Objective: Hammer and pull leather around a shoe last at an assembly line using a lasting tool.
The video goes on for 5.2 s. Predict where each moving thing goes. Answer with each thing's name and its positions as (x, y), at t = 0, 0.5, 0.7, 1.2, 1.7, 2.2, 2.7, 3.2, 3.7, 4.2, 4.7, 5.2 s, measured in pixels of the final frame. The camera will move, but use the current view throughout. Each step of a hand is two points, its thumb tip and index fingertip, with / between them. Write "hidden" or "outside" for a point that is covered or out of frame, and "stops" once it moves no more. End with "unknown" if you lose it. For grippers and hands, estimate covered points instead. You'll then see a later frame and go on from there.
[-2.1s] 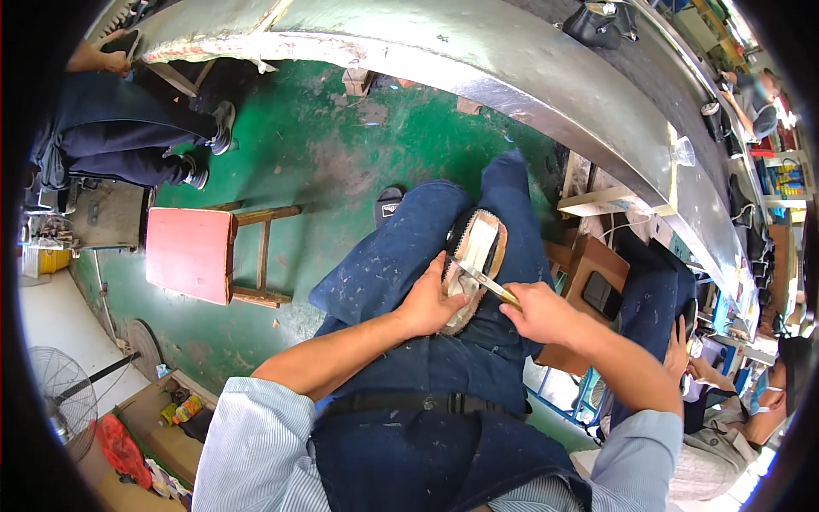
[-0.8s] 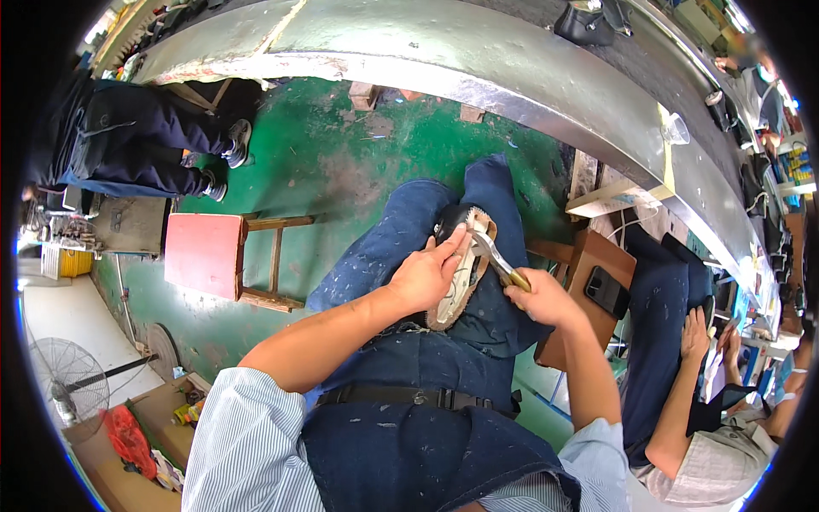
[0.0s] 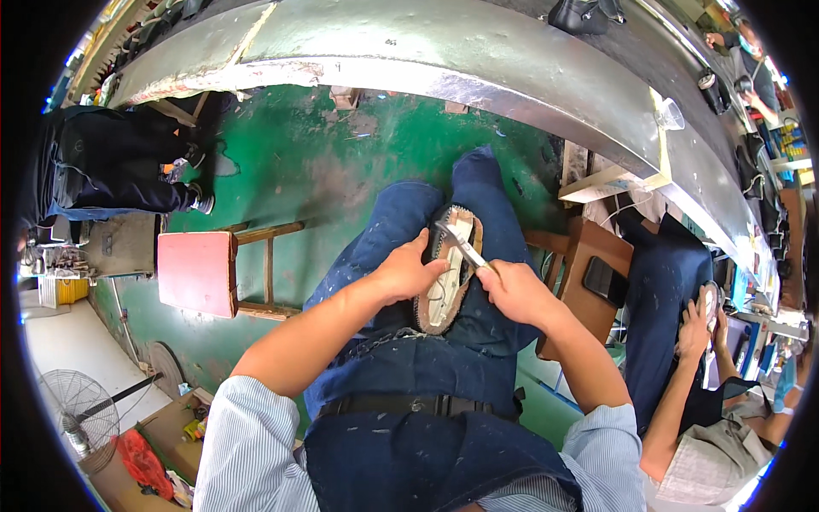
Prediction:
metal lasting pliers with yellowish handles: (470, 252) (466, 306) (480, 317) (468, 277) (465, 307) (524, 307) (503, 314) (487, 295) (498, 273) (491, 265) (495, 268) (493, 225)
black leather shoe with metal ornament on a last: (448, 270) (450, 269) (454, 267) (454, 269) (453, 268) (456, 250) (471, 278) (459, 271) (466, 258) stops
left hand: (443, 262)/(420, 225) (449, 266)/(426, 234) (440, 283)/(419, 258) (439, 292)/(422, 265) (443, 307)/(421, 259) (469, 204)/(459, 179) (447, 257)/(453, 247) (446, 271)/(437, 244) (463, 268)/(440, 218) (455, 265)/(436, 217) (461, 258)/(472, 221) (463, 262)/(477, 230)
right hand: (484, 272)/(494, 283) (496, 331)/(494, 307) (492, 341)/(490, 341) (483, 298)/(486, 300) (474, 324)/(481, 316) (515, 333)/(509, 330) (515, 346)/(515, 314) (497, 324)/(503, 317) (518, 290)/(521, 271) (496, 298)/(494, 291) (501, 289)/(485, 292) (506, 244)/(513, 261)

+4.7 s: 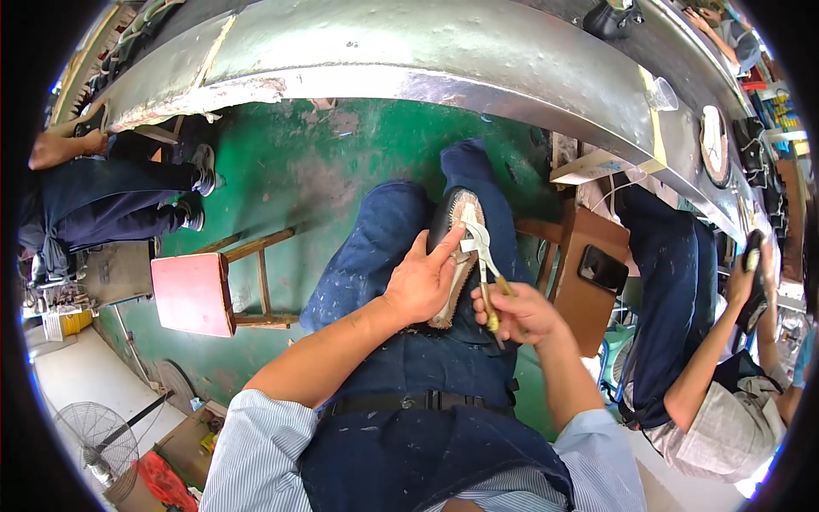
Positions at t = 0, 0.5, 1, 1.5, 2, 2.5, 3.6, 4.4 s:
metal lasting pliers with yellowish handles: (486, 269) (480, 226) (486, 266) (484, 272) (501, 302) (488, 320) hidden (478, 296)
black leather shoe with metal ornament on a last: (454, 253) (456, 256) (461, 254) (455, 259) (449, 256) (438, 243) (439, 270) (651, 33)
left hand: (451, 262)/(459, 222) (452, 265)/(465, 231) (459, 266)/(423, 222) (445, 300)/(420, 238) (449, 218)/(451, 220) (414, 199)/(437, 200) (417, 244)/(447, 252) (367, 211)/(374, 193)
right hand: (493, 291)/(478, 294) (495, 245)/(504, 261) (490, 289)/(496, 276) (490, 302)/(496, 293) (504, 331)/(502, 331) (497, 350)/(502, 344) (464, 270)/(456, 247) (630, 24)/(643, 35)

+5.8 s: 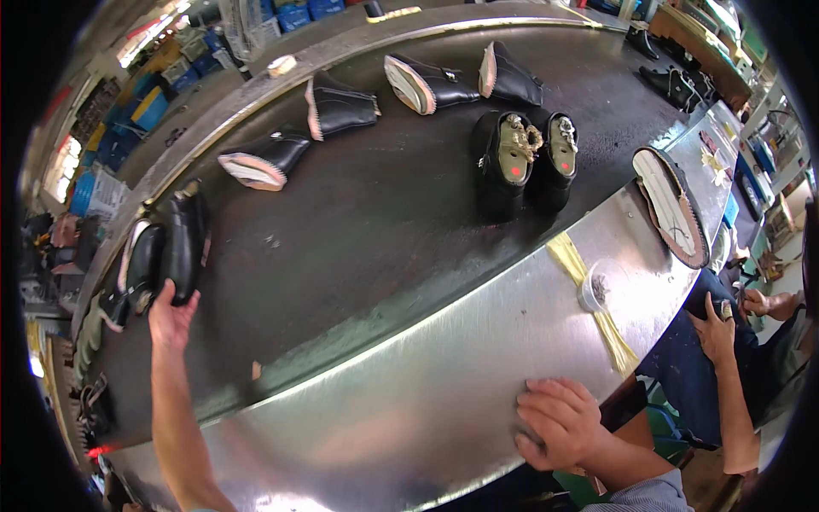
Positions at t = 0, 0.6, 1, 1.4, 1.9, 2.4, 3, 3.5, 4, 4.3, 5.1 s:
black leather ankle boot on a last: (187, 241) outside outside outside outside outside outside outside outside outside (508, 511)
left hand: (166, 277)/(176, 278) outside outside outside/(454, 510) outside outside outside outside outside (472, 509)/(470, 495) outside/(480, 494)
right hand: (526, 431)/(526, 410) outside outside outside outside outside outside outside (547, 511)/(542, 495) outside outside/(558, 511)

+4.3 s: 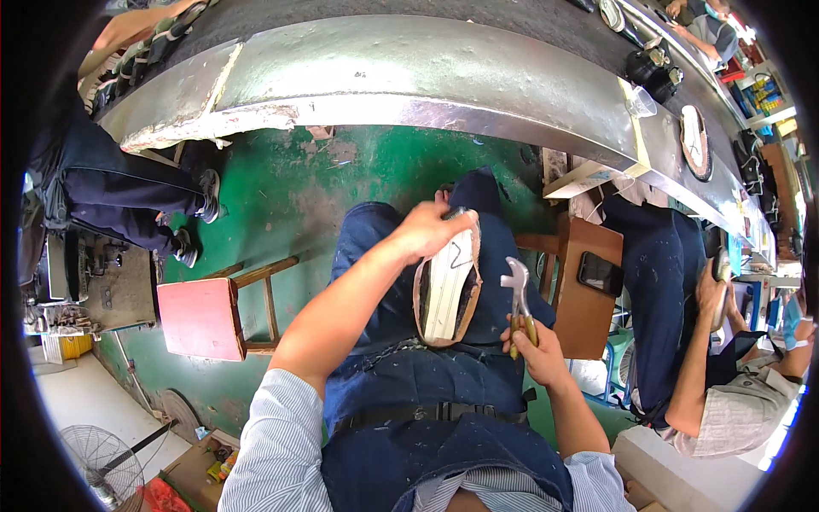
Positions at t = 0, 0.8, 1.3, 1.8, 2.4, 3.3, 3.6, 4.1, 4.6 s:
metal lasting pliers with yellowish handles: (520, 301) (505, 301) (468, 288) (464, 256) (482, 262) (463, 256) (474, 279) (504, 285) (519, 283)
black leather ankle boot on a last: (448, 279) (479, 277) (450, 270) (447, 263) (452, 265) (453, 265) (453, 267) (443, 264) (451, 272)
left hand: (469, 216)/(463, 223) (454, 271)/(456, 253) (431, 272)/(428, 252) (444, 274)/(410, 237) (446, 275)/(443, 235) (449, 273)/(421, 233) (455, 296)/(421, 243) (440, 234)/(438, 230) (454, 314)/(422, 259)
right hand: (516, 334)/(508, 323) (531, 335)/(528, 299) (487, 316)/(490, 305) (495, 277)/(491, 253) (503, 287)/(488, 296) (482, 277)/(493, 283) (486, 298)/(495, 297) (510, 307)/(501, 316) (516, 310)/(510, 312)

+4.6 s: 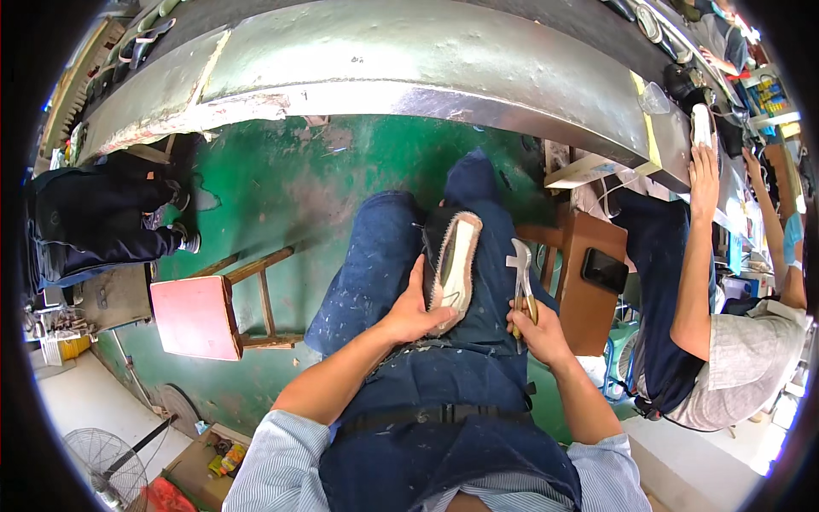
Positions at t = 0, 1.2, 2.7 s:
metal lasting pliers with yellowish handles: (522, 282) (471, 308) (472, 261)
black leather ankle boot on a last: (450, 269) (451, 272) (448, 285)
left hand: (455, 313)/(420, 254) (424, 260)/(432, 262) (452, 308)/(461, 272)
right hand: (518, 308)/(511, 309) (475, 335)/(480, 317) (487, 282)/(498, 287)

